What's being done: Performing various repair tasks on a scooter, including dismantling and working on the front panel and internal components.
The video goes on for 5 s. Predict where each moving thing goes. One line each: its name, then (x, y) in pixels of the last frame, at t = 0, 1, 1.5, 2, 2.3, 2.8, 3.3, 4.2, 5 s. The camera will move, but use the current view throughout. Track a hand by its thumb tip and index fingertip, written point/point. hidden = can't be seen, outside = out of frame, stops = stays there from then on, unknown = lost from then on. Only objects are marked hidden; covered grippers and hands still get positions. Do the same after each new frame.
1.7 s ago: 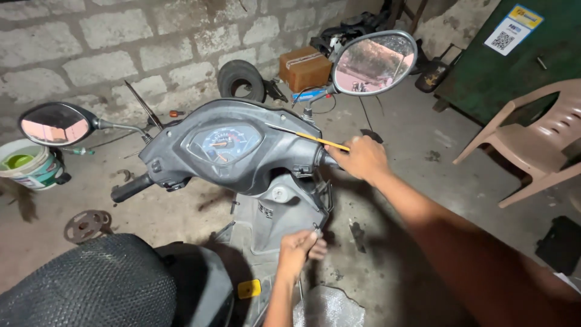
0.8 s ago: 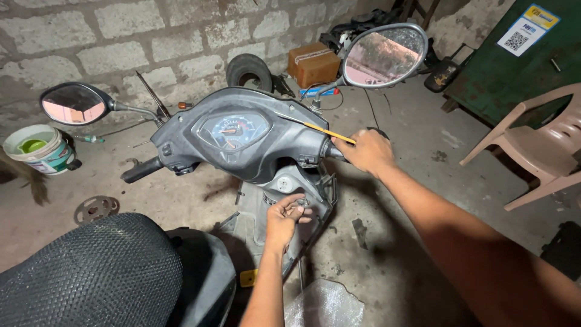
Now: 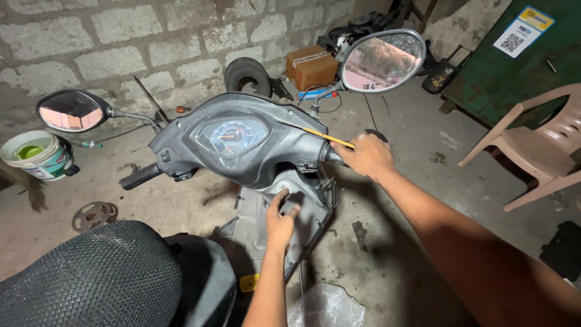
long yellow screwdriver with green handle: (338, 141) (336, 140) (335, 140) (336, 140) (333, 142) (331, 146) (339, 236) (313, 227) (310, 228)
grey scooter handlebar with speedometer: (238, 141) (235, 139) (233, 140) (233, 138) (227, 141) (221, 145) (206, 141) stops
left hand: (298, 207)/(289, 190) (304, 171)/(312, 174) (306, 171)/(312, 174) (309, 173)/(316, 174) (297, 182)/(304, 187) (283, 230)/(277, 237) (295, 165)/(300, 173) (303, 188)/(308, 189) (298, 169)/(298, 175)
right hand: (332, 146)/(352, 154) (330, 145)/(350, 153) (330, 145)/(349, 152) (330, 145)/(350, 153) (329, 147)/(349, 155) (336, 153)/(349, 151) (339, 259)/(336, 263) (316, 242)/(310, 244) (311, 237)/(303, 238)

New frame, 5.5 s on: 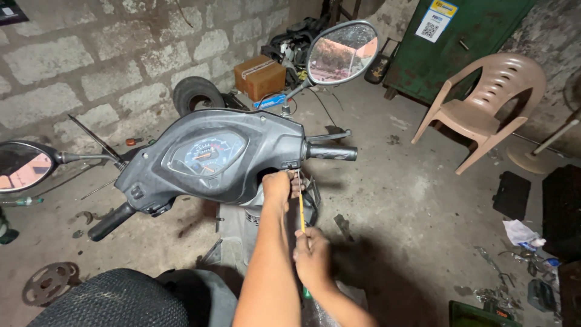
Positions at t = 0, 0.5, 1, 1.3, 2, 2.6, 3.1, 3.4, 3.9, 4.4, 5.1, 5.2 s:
long yellow screwdriver with green handle: (302, 227) (337, 210) (305, 227) (300, 225) (336, 221) (310, 232) (291, 228) (250, 251) (312, 215) (293, 222) (317, 222) (317, 221)
right hand: (299, 234)/(295, 235) (338, 218)/(339, 228) (303, 234)/(309, 232) (299, 229)/(294, 230) (343, 230)/(339, 241) (309, 235)/(304, 239) (297, 235)/(293, 239) (299, 221)/(292, 226) (311, 211)/(307, 219) (289, 225)/(286, 230) (318, 224)/(313, 231) (318, 223)/(315, 231)

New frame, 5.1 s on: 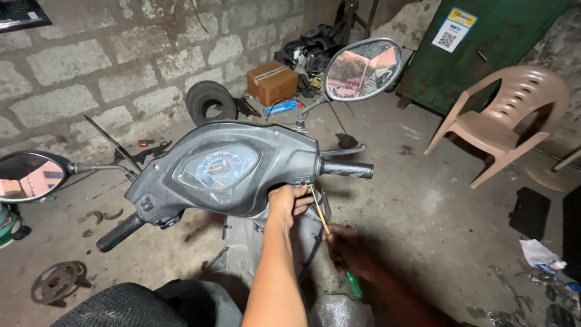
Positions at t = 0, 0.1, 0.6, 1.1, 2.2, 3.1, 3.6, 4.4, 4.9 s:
long yellow screwdriver with green handle: (328, 233) (328, 232) (303, 238) (331, 231) (356, 250) (348, 276) (300, 319) (263, 323) (263, 323)
left hand: (303, 187)/(307, 186) (303, 187)/(306, 187) (304, 187)/(306, 188) (303, 186)/(306, 185) (300, 183)/(305, 183) (299, 228)/(304, 233) (309, 323)/outside (275, 306)/(269, 309) outside
right hand: (329, 236)/(324, 242) (329, 234)/(326, 242) (298, 245)/(297, 248) (329, 233)/(329, 243) (358, 257)/(360, 263) (349, 281)/(355, 287) (327, 306)/(326, 293) outside outside

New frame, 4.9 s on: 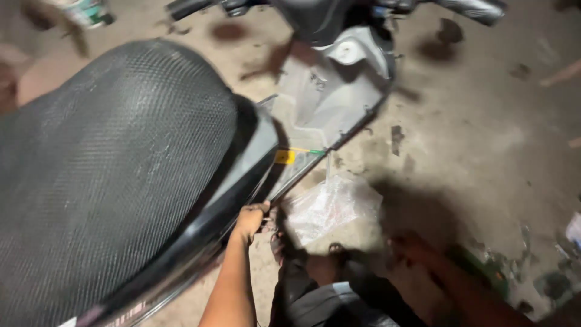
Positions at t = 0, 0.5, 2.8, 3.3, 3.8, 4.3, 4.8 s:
orange-handled pliers: hidden hidden hidden outside (138, 299) (238, 200) (264, 77)
left hand: (269, 202)/(270, 212) outside outside outside outside (190, 234)/(191, 252) (212, 114)/(219, 115)
right hand: (390, 241)/(389, 237) (392, 254)/(392, 254) unknown

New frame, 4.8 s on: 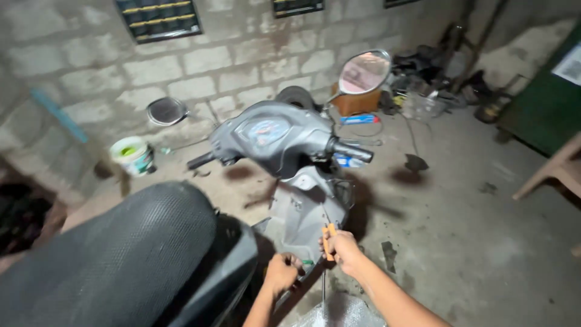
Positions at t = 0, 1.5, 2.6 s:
orange-handled pliers: (329, 238) (309, 170) hidden
grey scooter handlebar with speedometer: (271, 136) (261, 117) (258, 117)
left hand: (296, 265)/(300, 266) (302, 133)/(315, 110) (301, 121)/(313, 104)
right hand: (329, 248)/(324, 236) (306, 189)/(311, 180) unknown

